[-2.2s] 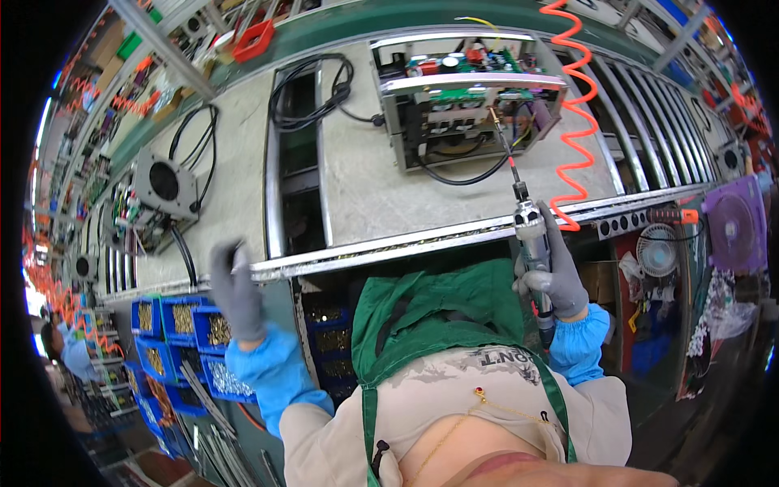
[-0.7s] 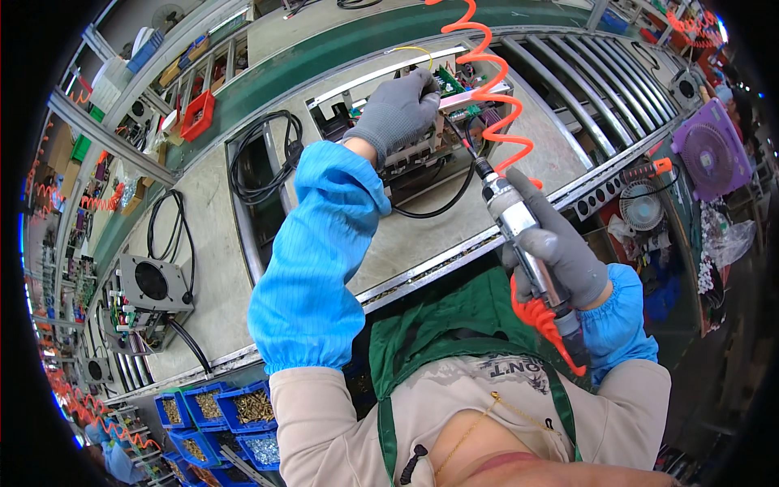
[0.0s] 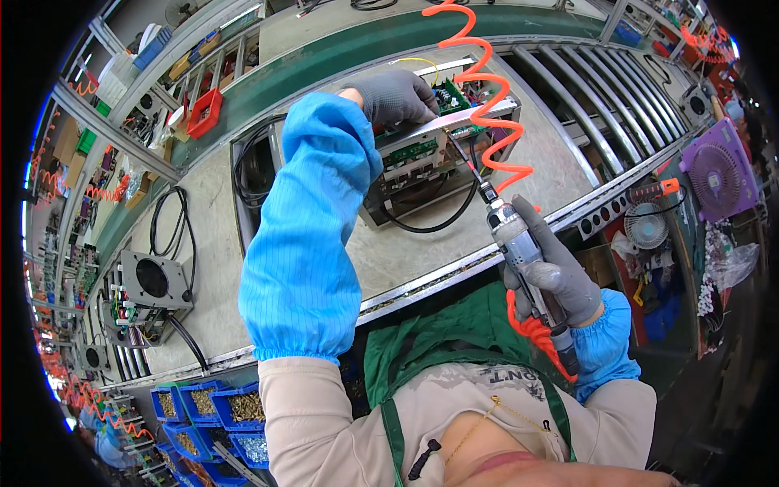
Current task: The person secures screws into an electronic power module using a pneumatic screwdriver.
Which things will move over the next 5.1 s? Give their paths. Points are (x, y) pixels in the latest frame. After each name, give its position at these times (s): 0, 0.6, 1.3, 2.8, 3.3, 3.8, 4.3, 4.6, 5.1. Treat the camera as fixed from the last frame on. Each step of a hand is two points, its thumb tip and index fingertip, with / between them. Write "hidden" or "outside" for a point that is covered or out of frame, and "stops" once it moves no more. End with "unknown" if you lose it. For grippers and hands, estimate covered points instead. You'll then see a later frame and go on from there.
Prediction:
silver pneumatic screwdriver: (520, 250) (515, 253) (510, 253) (546, 284) (574, 288) (506, 291) (445, 248) (442, 249) (448, 248)
left hand: (430, 120)/(429, 117) (430, 122)/(431, 119) (432, 139)/(432, 116) (493, 290)/(523, 255) (527, 331)/(514, 265) (472, 326)/(456, 271) (237, 421)/(231, 418) (231, 446)/(225, 440) (231, 420)/(224, 421)
right hand: (530, 276)/(515, 210) (521, 282)/(510, 208) (520, 285)/(505, 212) (551, 324)/(522, 284) (533, 328)/(534, 229) (493, 334)/(463, 324) (421, 272)/(411, 242) (421, 281)/(405, 244) (421, 288)/(408, 250)

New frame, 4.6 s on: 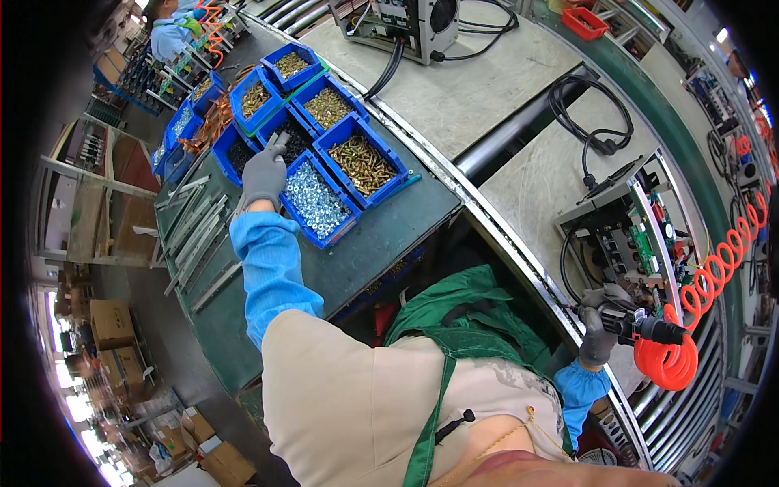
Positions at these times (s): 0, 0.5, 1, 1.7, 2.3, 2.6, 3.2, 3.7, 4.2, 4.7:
silver pneumatic screwdriver: (618, 321) (622, 327) (647, 364) (678, 429) (692, 396) (687, 398) (683, 409) (675, 456) (690, 458) (700, 447)
open-frame electronic power module: (629, 241) (629, 241) (629, 241) (629, 241) (629, 241) (629, 241) (629, 241) (629, 241) (637, 244) (656, 255)
small black screw: hidden hidden hidden hidden hidden hidden hidden (675, 361) (692, 350) (691, 345)
left hand: (281, 154)/(282, 145) (305, 144)/(298, 136) (381, 128)/(382, 119) (520, 210)/(518, 203) (604, 270)/(597, 282) (615, 277)/(606, 287) (617, 307)/(609, 312) (676, 351)/(676, 346) (657, 330)/(704, 304) (682, 311)/(712, 287)
right hand: (587, 313)/(611, 287) (583, 316)/(607, 292) (613, 351)/(636, 328) (655, 430)/(694, 412) (683, 412)/(724, 382) (682, 415)/(723, 386) (687, 422)/(717, 395) (674, 482)/(693, 469) unknown

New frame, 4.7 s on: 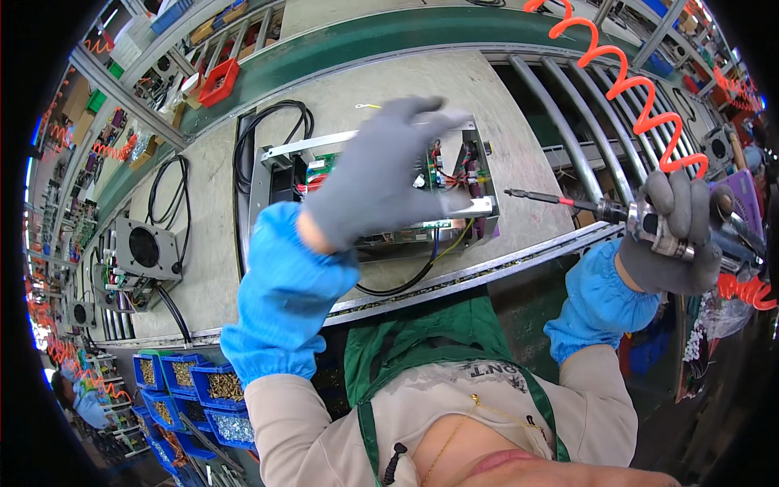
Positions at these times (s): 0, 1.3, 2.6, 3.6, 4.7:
silver pneumatic screwdriver: (682, 231) (626, 108) (569, 31) (526, 15) (538, 22)
yellow ground wire: (371, 106) (463, 119) (465, 124) hidden hidden
small black screw: (508, 191) (468, 116) (463, 122) hidden hidden
left hand: (449, 192)/(450, 117) (452, 121)/(447, 118) (449, 127)/(470, 110) (458, 125)/(472, 115) (462, 125)/(471, 116)
right hand: (712, 258)/(729, 193) (623, 93)/(610, 24) (561, 0)/(536, 18) outside outside

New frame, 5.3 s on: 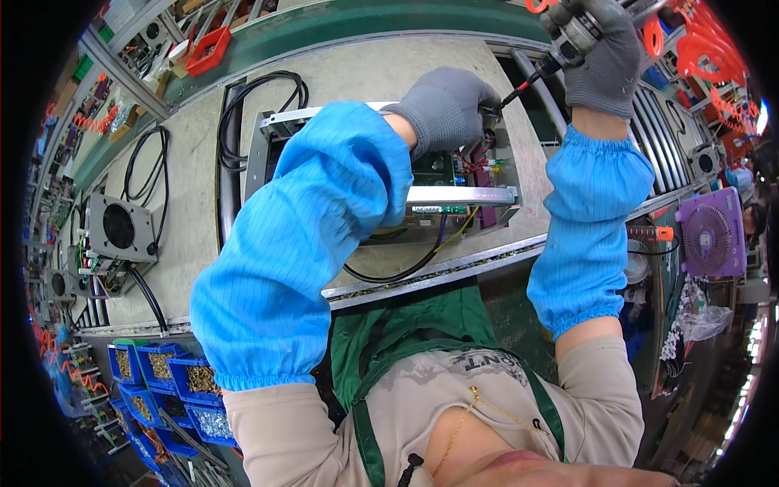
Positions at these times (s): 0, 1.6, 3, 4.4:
silver pneumatic screwdriver: (588, 29) (657, 97) (582, 295) (282, 120)
small black screw: hidden hidden (364, 282) (211, 252)
left hand: (475, 116)/(491, 107) (299, 288)/(287, 275) (334, 278)/(365, 265) (335, 190)/(278, 172)

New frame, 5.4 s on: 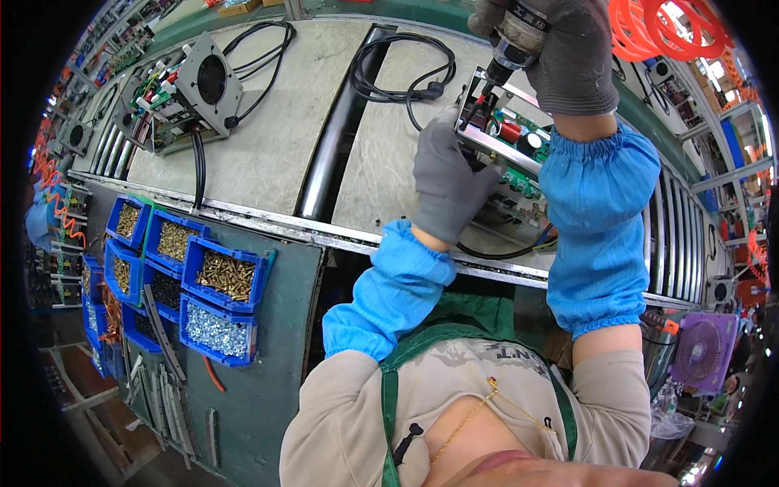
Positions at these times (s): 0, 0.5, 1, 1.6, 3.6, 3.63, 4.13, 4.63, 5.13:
silver pneumatic screwdriver: (523, 24) (608, 53) (667, 216) (676, 266) (650, 67) (647, 66) (610, 50) (634, 70) (601, 69)
open-frame electronic power module: (517, 152) (517, 152) (517, 152) (517, 152) (539, 171) (539, 172) (544, 177) (537, 178) (535, 175)
small black screw: hidden hidden hidden (492, 224) (523, 59) (522, 60) hidden hidden hidden
left hand: (498, 165)/(461, 113) (377, 223)/(376, 211) (402, 215)/(406, 204) (476, 227)/(477, 215) (537, 62)/(544, 103) (537, 62)/(545, 102) (546, 71)/(551, 115) (539, 67)/(547, 111) (534, 61)/(546, 102)

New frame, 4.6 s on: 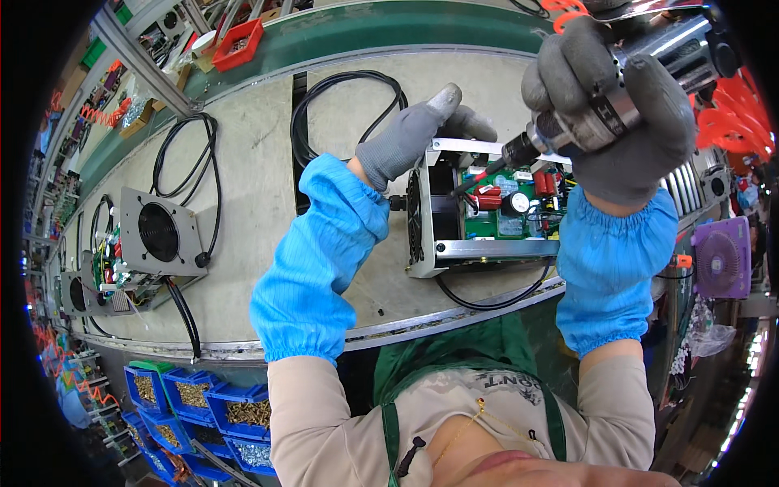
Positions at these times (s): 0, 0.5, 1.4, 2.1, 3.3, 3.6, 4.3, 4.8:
silver pneumatic screwdriver: (615, 103) (554, 109) (527, 106) (653, 91) (662, 102) (656, 101) (653, 108) (641, 113)
coiled black power cord: (348, 116) (348, 116) (348, 116) (348, 116) (348, 116) (348, 116) (348, 116) (370, 117)
small black screw: hidden hidden hidden (469, 169) (461, 153) (455, 153) (421, 137) (420, 153)
left hand: (454, 86)/(484, 133) (445, 81)/(480, 117) (409, 114)/(446, 114) (459, 215)/(456, 162) (444, 165)/(443, 141) (449, 169)/(443, 145) (378, 121)/(371, 97) (416, 152)/(413, 137)
right hand: (664, 73)/outside (570, 64)/(492, 25) (530, 59)/(491, 31) (690, 69)/(649, 23) (703, 93)/(674, 58) (691, 86)/(664, 47) (702, 95)/(670, 38) (704, 103)/(669, 38)

